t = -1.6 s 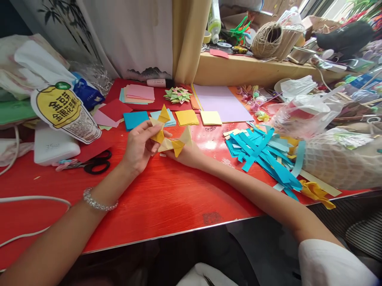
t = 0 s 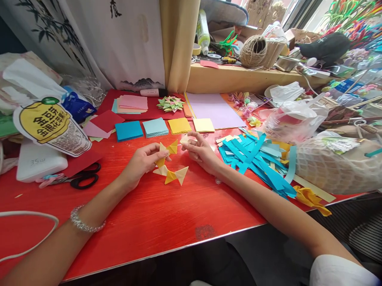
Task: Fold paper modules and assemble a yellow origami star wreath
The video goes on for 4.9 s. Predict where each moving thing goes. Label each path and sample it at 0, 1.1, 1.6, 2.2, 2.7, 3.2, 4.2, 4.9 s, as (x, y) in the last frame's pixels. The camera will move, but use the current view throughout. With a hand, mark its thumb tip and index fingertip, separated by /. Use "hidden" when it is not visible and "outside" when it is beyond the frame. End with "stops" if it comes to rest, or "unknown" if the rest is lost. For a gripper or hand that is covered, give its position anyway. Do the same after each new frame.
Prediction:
yellow origami star wreath: (171, 164) (175, 166) (173, 160) (174, 159) (169, 159) (169, 157) (170, 161) (173, 158)
pale yellow folded paper module: (185, 141) (183, 159) (168, 168) (170, 177) (166, 193) (162, 186) (187, 142) (194, 141)
left hand: (170, 152)/(168, 157) (174, 157)/(169, 159) (172, 153)/(166, 154) (170, 153)/(167, 153) (166, 150)/(164, 151) (164, 149)/(162, 150) (170, 151)/(168, 145) (169, 149)/(170, 149)
right hand: (185, 144)/(185, 138) (190, 161)/(186, 150) (177, 154)/(174, 155) (178, 149)/(174, 153) (168, 199)/(169, 185) (171, 194)/(165, 194) (187, 144)/(181, 143) (190, 144)/(186, 147)

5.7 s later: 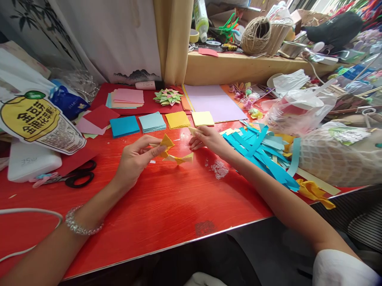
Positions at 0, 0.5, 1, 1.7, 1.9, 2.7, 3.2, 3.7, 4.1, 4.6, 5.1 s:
pale yellow folded paper module: (193, 131) (190, 136) (190, 134) (188, 138) (188, 139) (188, 138) (187, 139) (187, 145) (184, 146) (184, 142) (184, 140)
right hand: (193, 132)/(192, 135) (191, 139)/(185, 133) (189, 134)/(186, 141) (189, 143)/(186, 142) (188, 144)/(186, 142) (189, 141)/(186, 142) (191, 139)/(183, 139) (197, 140)/(180, 144) (199, 143)/(181, 149) (193, 140)/(184, 139) (189, 137)/(185, 141)

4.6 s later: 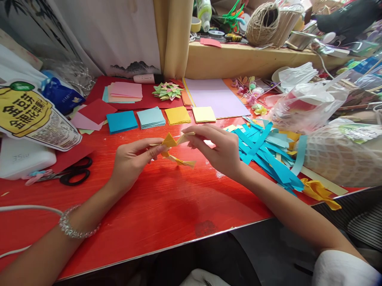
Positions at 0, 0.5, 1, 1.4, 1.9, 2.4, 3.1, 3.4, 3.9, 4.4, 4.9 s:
yellow origami star wreath: (175, 153) (175, 154) (179, 157) (180, 154) (178, 153) (182, 159) (190, 168) (189, 178) (181, 183) (177, 163) (183, 160)
pale yellow folded paper module: (184, 138) (184, 137) (185, 137) (185, 141) (184, 149) (183, 145) (183, 153) (186, 160) (181, 163) (169, 146) (170, 147)
golden yellow folded paper module: hidden hidden hidden hidden (167, 144) (167, 144) (167, 144) (167, 144) (172, 145) (180, 145) (181, 137)
left hand: (164, 148)/(165, 143) (165, 148)/(167, 143) (167, 152)/(169, 147) (166, 153)/(168, 148) (167, 158)/(171, 154) (172, 156)/(170, 160) (179, 164)/(174, 170) (183, 170)/(182, 167) (181, 166)/(179, 166) (170, 149)/(170, 151) (173, 152)/(170, 152)
right hand: (193, 137)/(183, 136) (189, 134)/(184, 138) (190, 137)/(186, 138) (190, 143)/(185, 141) (186, 149)/(178, 150) (183, 145)/(181, 154) (181, 145)/(185, 158) (178, 144)/(174, 132) (176, 143)/(172, 143) (181, 141)/(176, 134) (182, 139)/(180, 135)

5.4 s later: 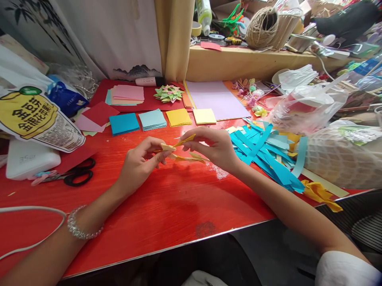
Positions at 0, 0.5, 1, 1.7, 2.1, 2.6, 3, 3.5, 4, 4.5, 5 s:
pale yellow folded paper module: (168, 148) (168, 148) (168, 148) (168, 148) (168, 147) (168, 148) (170, 152) (161, 142) (162, 148) (157, 151) (156, 150)
golden yellow folded paper module: (187, 140) (185, 141) (186, 143) (184, 143) (183, 144) (181, 143) (181, 148) (171, 134) (168, 139) (164, 145) (163, 145)
left hand: (170, 153)/(167, 150) (170, 153)/(167, 150) (170, 153)/(168, 151) (169, 151)/(168, 151) (169, 152)/(168, 151) (169, 154)/(171, 150) (172, 157)/(174, 157) (167, 147)/(169, 150) (172, 151)/(170, 147) (171, 152)/(170, 150) (169, 149)/(168, 150)
right hand: (186, 145)/(181, 143) (186, 144)/(181, 143) (188, 143)/(179, 144) (187, 144)/(180, 144) (188, 145)/(179, 146) (183, 148)/(177, 148) (181, 151)/(176, 155) (193, 127)/(177, 134) (186, 140)/(182, 146) (185, 145)/(177, 144) (185, 146)/(177, 145)

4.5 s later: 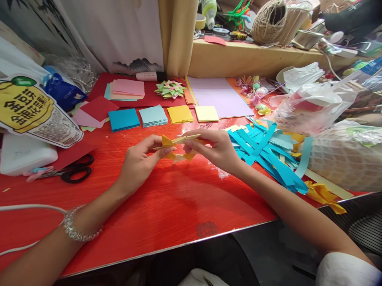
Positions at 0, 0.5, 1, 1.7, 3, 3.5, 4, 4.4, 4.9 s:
yellow origami star wreath: (178, 148) (178, 148) (178, 148) (178, 148) (177, 153) (181, 159) (180, 163) (181, 162) (176, 145)
pale yellow folded paper module: (159, 148) (157, 147) hidden hidden hidden (168, 161) (167, 164) (168, 163) hidden
golden yellow folded paper module: (167, 141) (166, 142) (166, 141) (167, 144) (169, 153) (171, 149) (171, 152) (172, 152) (174, 159)
left hand: (173, 150)/(172, 147) (171, 147)/(169, 147) (171, 147)/(170, 147) (170, 149)/(170, 148) (171, 156)/(173, 152) (171, 148)/(177, 143) (172, 150)/(178, 145) (173, 153)/(179, 143) (163, 157)/(164, 162)
right hand: (188, 142)/(180, 141) (188, 143)/(179, 143) (189, 143)/(178, 142) (187, 150)/(180, 146) (186, 155)/(179, 152) (183, 148)/(180, 153) (180, 150)/(178, 154) (181, 151)/(178, 152) (190, 160)/(182, 162)

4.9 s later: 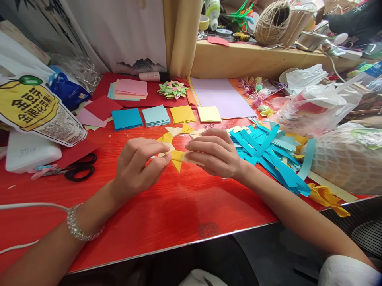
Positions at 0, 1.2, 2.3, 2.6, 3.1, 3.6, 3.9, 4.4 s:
yellow origami star wreath: (180, 145) (182, 157) (178, 163) (177, 157) (178, 168) (174, 157) (177, 167) (175, 160)
pale yellow folded paper module: hidden (168, 158) (163, 168) (163, 164) (170, 182) (171, 171) (181, 184) (182, 173)
golden yellow folded paper module: (177, 159) (171, 146) (167, 158) (164, 155) (163, 173) (161, 166) (168, 181) (170, 175)
left hand: (166, 156)/(167, 161) (175, 148)/(172, 152) (178, 151)/(176, 154) (173, 145)/(175, 149) (177, 152)/(176, 156) (171, 143)/(170, 146) (177, 150)/(176, 153) (172, 144)/(173, 147)
right hand: (193, 160)/(185, 162) (186, 143)/(182, 146) unknown

